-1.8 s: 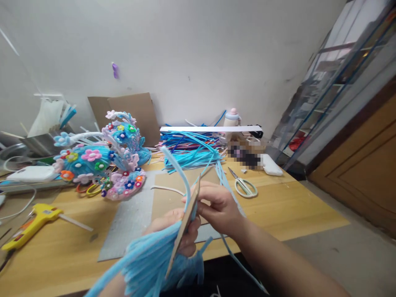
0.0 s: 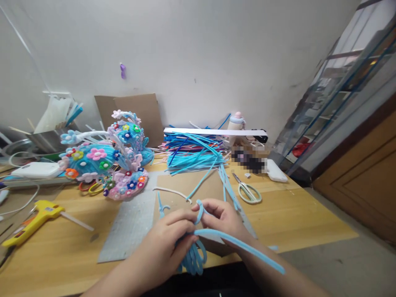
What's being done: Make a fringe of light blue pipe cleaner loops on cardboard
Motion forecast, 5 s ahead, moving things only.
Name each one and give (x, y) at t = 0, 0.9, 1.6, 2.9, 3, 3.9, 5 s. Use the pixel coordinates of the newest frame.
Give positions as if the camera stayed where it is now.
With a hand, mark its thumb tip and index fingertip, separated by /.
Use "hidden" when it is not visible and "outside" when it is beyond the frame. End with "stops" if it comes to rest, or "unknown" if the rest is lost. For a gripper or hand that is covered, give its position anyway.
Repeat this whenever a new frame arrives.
light blue pipe cleaner loop fringe: (194, 254) (186, 273) (173, 270) (166, 273) (167, 272) (169, 269) (160, 231)
small brown cardboard template: (217, 247) (222, 270) (213, 265) (204, 263) (205, 264) (202, 260) (190, 219)
left hand: (195, 237)/(201, 242) (200, 241)/(197, 247) (194, 237)/(187, 245) (181, 238)/(172, 245) (181, 239)/(172, 247) (185, 236)/(175, 244) (164, 200)/(163, 208)
right hand: (198, 215)/(195, 216) (216, 203)/(207, 209) (210, 214)/(207, 218) (203, 212)/(205, 216) (203, 214)/(203, 212) (204, 222)/(209, 225) (234, 193)/(232, 204)

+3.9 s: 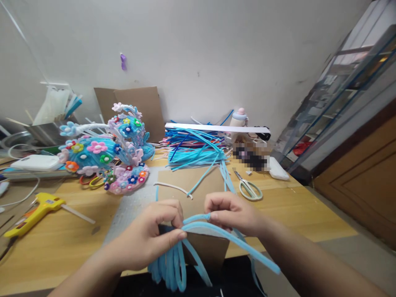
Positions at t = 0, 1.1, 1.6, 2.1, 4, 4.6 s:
light blue pipe cleaner loop fringe: (171, 262) (162, 225) (183, 164) (226, 160) (170, 168) (152, 195)
small brown cardboard template: (205, 254) (192, 214) (204, 141) (260, 135) (199, 151) (184, 171)
left hand: (187, 231)/(178, 238) (167, 194)/(165, 202) (182, 141)/(178, 148) (238, 123)/(231, 129) (189, 139)/(180, 147) (165, 165)/(166, 171)
right hand: (207, 217)/(211, 220) (237, 189)/(235, 200) (334, 264)/(333, 273) unknown

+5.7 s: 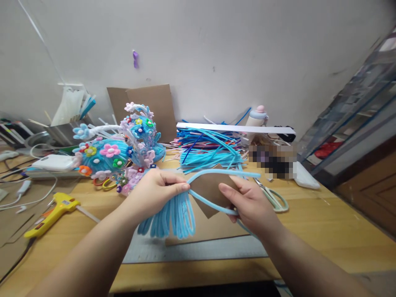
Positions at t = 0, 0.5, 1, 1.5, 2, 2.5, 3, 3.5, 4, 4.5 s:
light blue pipe cleaner loop fringe: (171, 214) (169, 218) (169, 221) (173, 208) (166, 210) (160, 213) (159, 216) (166, 256) (172, 269) (176, 257)
small brown cardboard template: (212, 191) (210, 196) (211, 196) (198, 179) (196, 175) (194, 177) (195, 176) (217, 239) (220, 262) (208, 238)
left hand: (189, 185)/(190, 192) (190, 188)/(187, 197) (191, 191)/(189, 200) (182, 180)/(176, 191) (178, 175)/(171, 184) (172, 177)/(165, 185) (173, 178)/(166, 186) (198, 222)/(187, 229) (202, 241)/(191, 245) (197, 226)/(192, 233)
right hand: (219, 184)/(220, 197) (217, 189)/(216, 200) (218, 188)/(215, 197) (214, 195)/(211, 199) (206, 206)/(208, 214) (204, 210)/(203, 216) (202, 213)/(201, 219) (211, 242)/(209, 236) (203, 228)/(210, 233) (212, 226)/(214, 236)

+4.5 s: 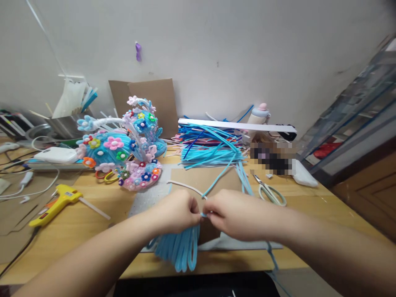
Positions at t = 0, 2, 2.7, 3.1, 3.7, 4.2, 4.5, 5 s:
light blue pipe cleaner loop fringe: (178, 246) (171, 253) (175, 241) (178, 223) (176, 217) (181, 244) (180, 250) (180, 235)
small brown cardboard template: (209, 229) (219, 231) (209, 224) (206, 190) (204, 183) (228, 232) (231, 248) (214, 221)
left hand: (199, 218)/(194, 225) (199, 221)/(189, 227) (196, 214)/(187, 220) (194, 191)/(186, 200) (185, 182)/(178, 189) (204, 215)/(195, 219) (206, 223)/(197, 225) (200, 205)/(188, 210)

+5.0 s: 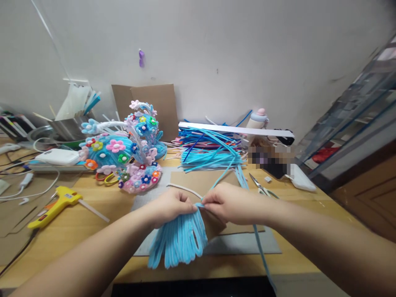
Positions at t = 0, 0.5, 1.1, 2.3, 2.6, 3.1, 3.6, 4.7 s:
light blue pipe cleaner loop fringe: (179, 238) (176, 221) (169, 236) (180, 232) (182, 218) (181, 217) (185, 258) (185, 243)
small brown cardboard template: (213, 224) (202, 184) (209, 208) (208, 223) (207, 184) (210, 184) (230, 251) (217, 236)
left hand: (200, 209)/(187, 213) (183, 189)/(176, 197) (184, 203)/(173, 210) (198, 204)/(186, 209) (190, 188)/(180, 197) (188, 185)/(176, 196) (206, 231)/(193, 232) (203, 213)/(192, 217)
right hand: (210, 208)/(213, 220) (216, 209)/(210, 212) (213, 242)/(218, 241) (206, 203)/(204, 205) (219, 212)/(204, 200) (217, 217)/(212, 220) unknown

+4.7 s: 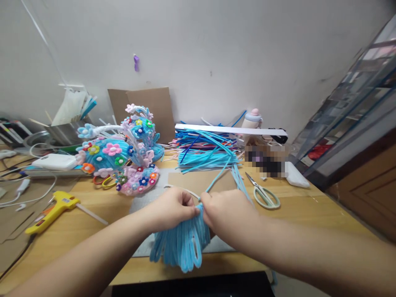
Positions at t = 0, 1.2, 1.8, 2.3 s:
light blue pipe cleaner loop fringe: (181, 241) (190, 237) (192, 238) (190, 245)
small brown cardboard template: (211, 233) (206, 209) (207, 211) (209, 215)
left hand: (198, 211)/(188, 216) (193, 213)/(190, 222) (192, 216)/(189, 225) (192, 220)/(189, 228)
right hand: (208, 207)/(209, 209) (205, 206)/(202, 209) (201, 207)/(200, 209) (204, 210)/(198, 218)

